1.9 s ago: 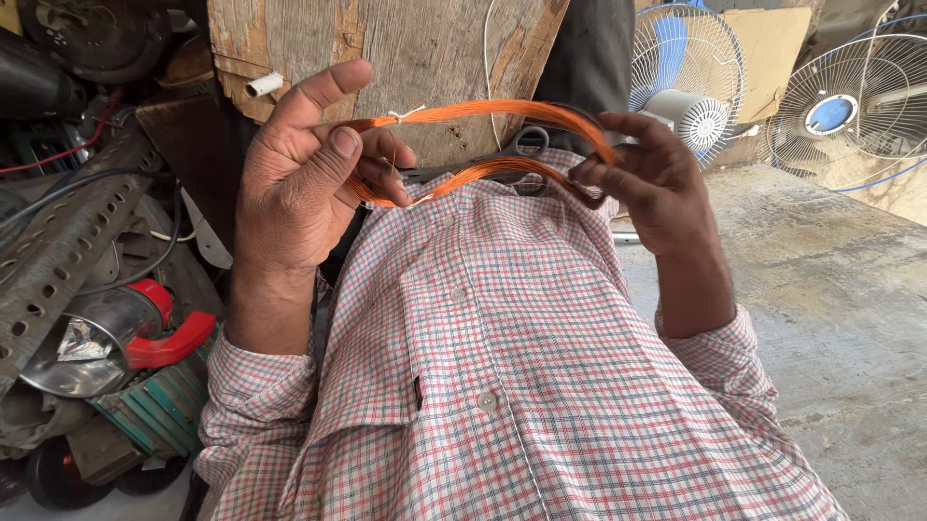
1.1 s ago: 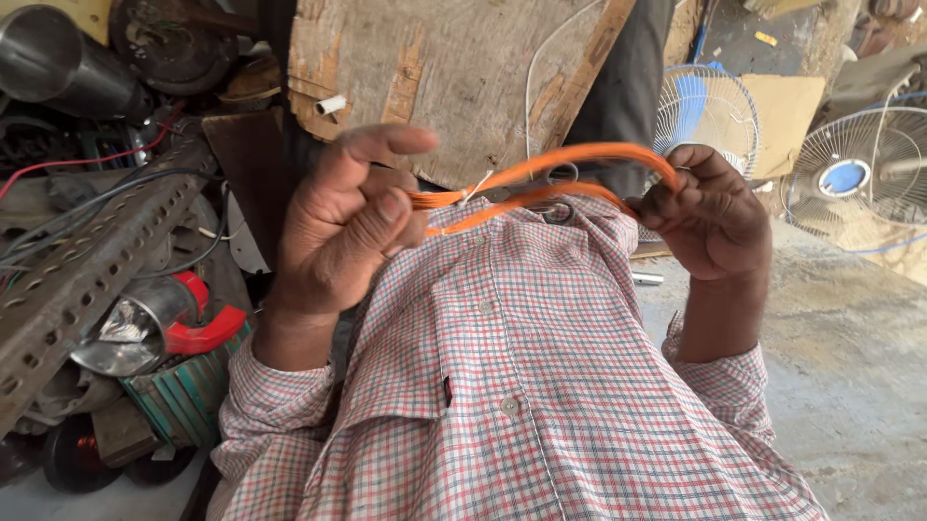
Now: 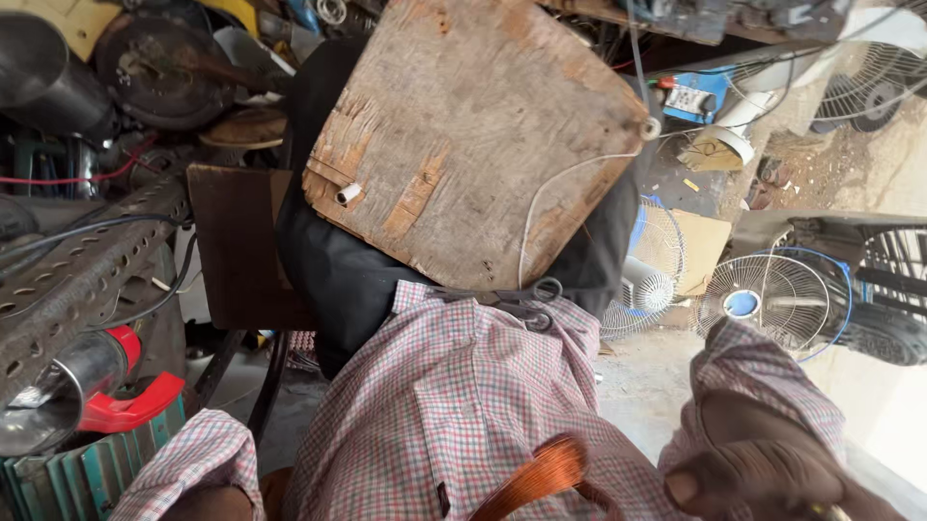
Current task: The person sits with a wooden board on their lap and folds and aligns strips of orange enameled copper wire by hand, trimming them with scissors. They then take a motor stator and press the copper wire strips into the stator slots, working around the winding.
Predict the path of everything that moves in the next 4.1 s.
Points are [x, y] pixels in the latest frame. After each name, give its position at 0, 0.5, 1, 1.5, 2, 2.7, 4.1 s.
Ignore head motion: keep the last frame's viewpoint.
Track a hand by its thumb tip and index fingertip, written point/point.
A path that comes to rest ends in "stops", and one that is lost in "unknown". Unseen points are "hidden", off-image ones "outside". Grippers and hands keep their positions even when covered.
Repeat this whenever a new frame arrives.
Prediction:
orange copper wire coil: [547, 470] [524, 419] [498, 320] [472, 306] [558, 396] [500, 310] [483, 322]
left hand: outside/[358, 445] outside/[329, 379] [356, 339]/[388, 237] [413, 303]/[434, 239] [462, 322]/[462, 309] [467, 314]/[470, 301] [451, 340]/[455, 331]
right hand: [656, 488]/[706, 441] [649, 460]/[718, 381] [541, 376]/[546, 258] [491, 304]/[467, 295] [492, 301]/[465, 302] [516, 274]/[481, 291] [510, 328]/[500, 341]

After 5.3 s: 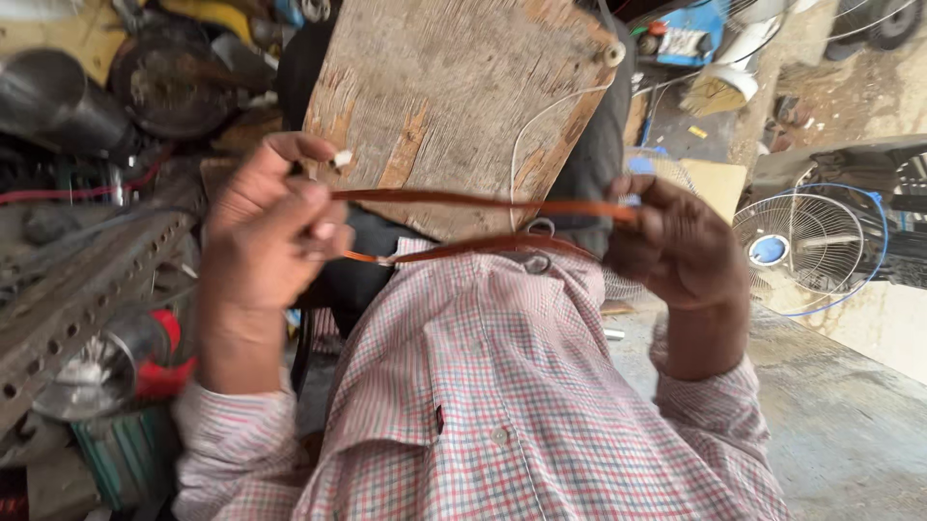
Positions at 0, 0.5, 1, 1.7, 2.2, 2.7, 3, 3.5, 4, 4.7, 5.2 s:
orange copper wire coil: [471, 201] [395, 229] [427, 254] [465, 283] [467, 281] [468, 275] [469, 270] [473, 264] [457, 224] [342, 259] [471, 223]
long white thread: [533, 120] [533, 120] [533, 120] [533, 120] [527, 124] [550, 118] [546, 115] [553, 131] [563, 153] [573, 149] [577, 144]
left hand: [330, 183]/[338, 152] [255, 259]/[256, 209] [449, 277]/[459, 244] [435, 266]/[447, 256] [438, 260]/[445, 255] [439, 254]/[443, 250] [438, 245]/[444, 241] [442, 243]/[450, 237] [443, 231]/[448, 196] [458, 213]/[463, 206] [458, 216]/[460, 203]
right hand: [653, 223]/[612, 203] [535, 221]/[504, 208] [474, 257]/[450, 249] [545, 209]/[546, 192] [524, 204]/[515, 198] [563, 168]/[548, 162] [553, 158]/[542, 155] [475, 245]/[459, 227] [487, 239]/[476, 225] [473, 238]/[473, 224] [485, 229]/[476, 222]

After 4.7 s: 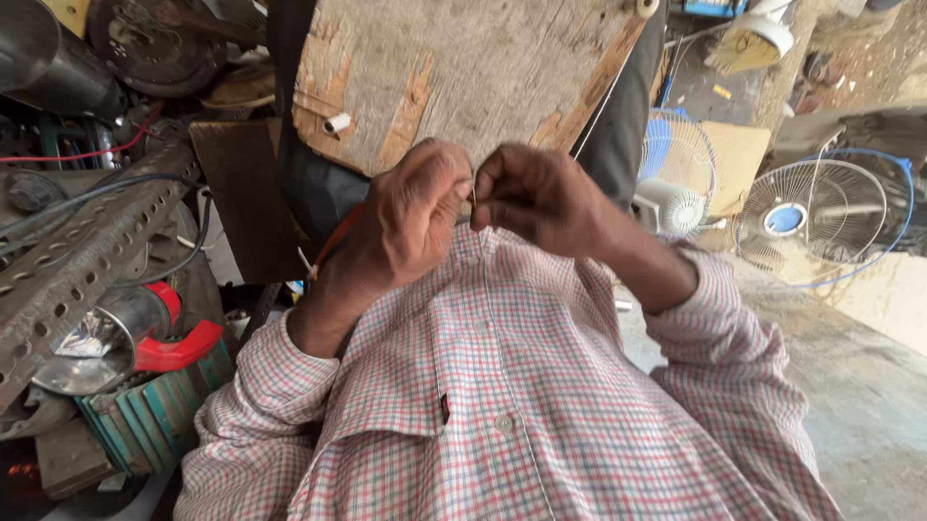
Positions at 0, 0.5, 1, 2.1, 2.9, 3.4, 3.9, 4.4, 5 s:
orange copper wire coil: [342, 232] [478, 195] [362, 201] [360, 213] [361, 213] [357, 205] [359, 195] [385, 175] [381, 175]
left hand: [465, 183]/[470, 176] [465, 187]/[467, 173] [486, 200]/[473, 190] [491, 159]/[492, 155] [489, 163]/[486, 142] [483, 169]/[478, 151] [497, 183]/[481, 177] [501, 177]/[490, 173] [477, 169]/[478, 146]
right hand: [481, 210]/[481, 195] [494, 200]/[483, 192] [503, 184]/[491, 179] [502, 178]/[492, 173] [511, 166]/[502, 164] [522, 164]/[510, 167] [517, 183]/[522, 175] [526, 197]/[536, 187] [538, 180]/[535, 175]

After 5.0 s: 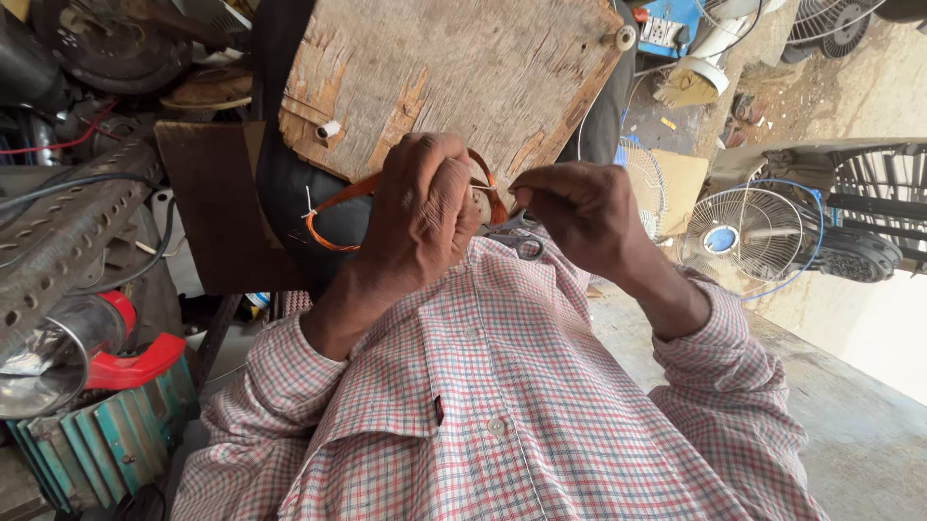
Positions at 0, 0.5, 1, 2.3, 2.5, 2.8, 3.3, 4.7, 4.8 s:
orange copper wire coil: [368, 184] [380, 184] [434, 158] [406, 173] [469, 168] [414, 175] [392, 175] [462, 137] [465, 138]
grey-handled scissors: [519, 237] hidden hidden hidden hidden hidden hidden [525, 259] [527, 258]
long white thread: [581, 133] [573, 130] [567, 128] [572, 146] [570, 154] [579, 139] hidden [525, 180] [528, 181]
left hand: [465, 181]/[468, 159] [483, 221]/[486, 207] [429, 190]/[416, 160] [492, 203]/[488, 184] [468, 187]/[467, 175] [510, 255]/[517, 227] [503, 213]/[501, 190] [475, 179]/[478, 170] [478, 181]/[480, 174]
right hand: [521, 194]/[517, 189] [491, 212]/[475, 207] [451, 197]/[446, 184] [505, 215]/[494, 210] [510, 230]/[497, 225] [517, 206]/[505, 225] [490, 226]/[496, 206] [555, 315]/[507, 264] [555, 312]/[507, 260]

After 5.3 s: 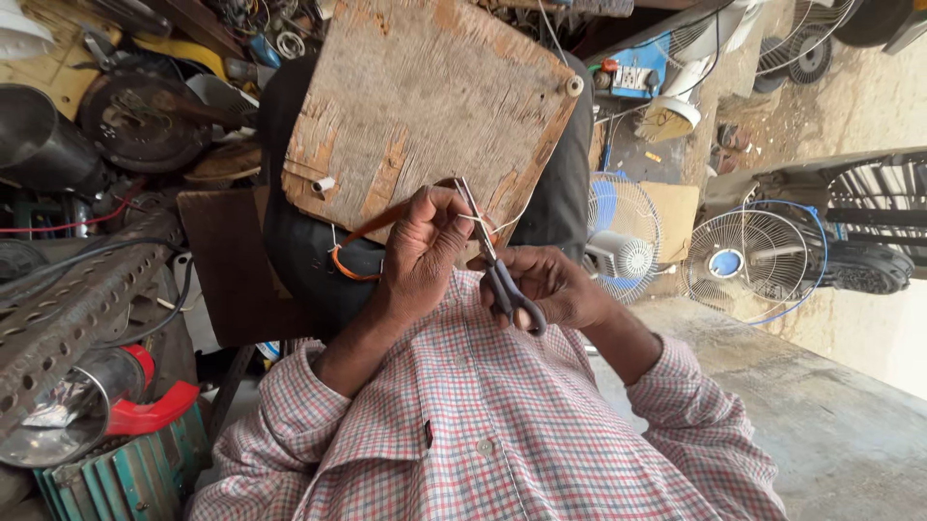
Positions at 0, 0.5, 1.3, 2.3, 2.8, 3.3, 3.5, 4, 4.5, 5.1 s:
orange copper wire coil: [388, 217] [396, 206] [401, 180] [402, 176] [401, 188] [400, 188] [398, 194] stops
grey-handled scissors: [494, 269] [488, 260] [492, 261] [489, 270] [485, 277] [487, 279] [490, 281] [488, 286] stops
left hand: [469, 221]/[469, 217] [472, 217]/[471, 220] [470, 218]/[470, 215] [468, 228]/[467, 228] [468, 239]/[468, 242] [474, 251]/[470, 250] [477, 256]/[470, 257] [474, 266]/[470, 269] stops
right hand: [522, 322]/[474, 267] [520, 310]/[465, 254] [524, 319]/[470, 251] [513, 342]/[469, 253] [508, 347]/[462, 265] [511, 352]/[462, 276] [528, 348]/[468, 278] [531, 362]/[469, 287] [507, 360]/[460, 289] [511, 358]/[460, 287]

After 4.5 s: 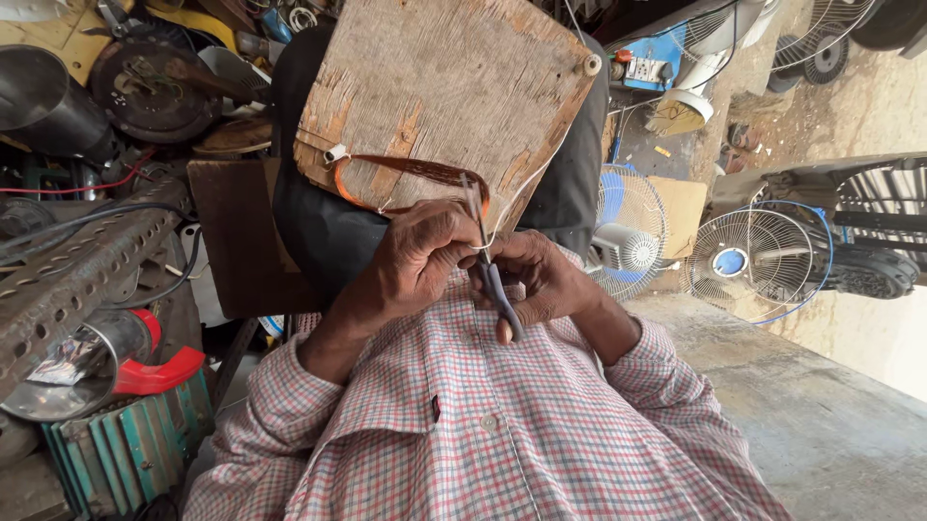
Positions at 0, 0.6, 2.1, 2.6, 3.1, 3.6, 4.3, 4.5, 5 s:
orange copper wire coil: [416, 168] [416, 171] [426, 164] [443, 193] [437, 209] [414, 231] [526, 181] [540, 145] [547, 195]
grey-handled scissors: [488, 265] [489, 268] [524, 246] [531, 251] stops
long white thread: [519, 197] [519, 206] [566, 163] [559, 187] [654, 168] [601, 94] stops
left hand: [480, 245]/[477, 245] [480, 248]/[477, 249] [471, 239]/[476, 206] [498, 301]/[500, 286] [467, 325]/[475, 300] [366, 290]/[368, 235] [531, 303]/[563, 273] [397, 176]/[350, 105] [415, 197]/[394, 134]
right hand: [511, 340]/[466, 269] [515, 339]/[466, 267] [517, 231]/[517, 221] [603, 306]/[585, 325] [672, 256]/[692, 230] [634, 258]/[660, 232] [614, 205]/[584, 241] [656, 196]/[638, 239] [685, 204]/[694, 252]

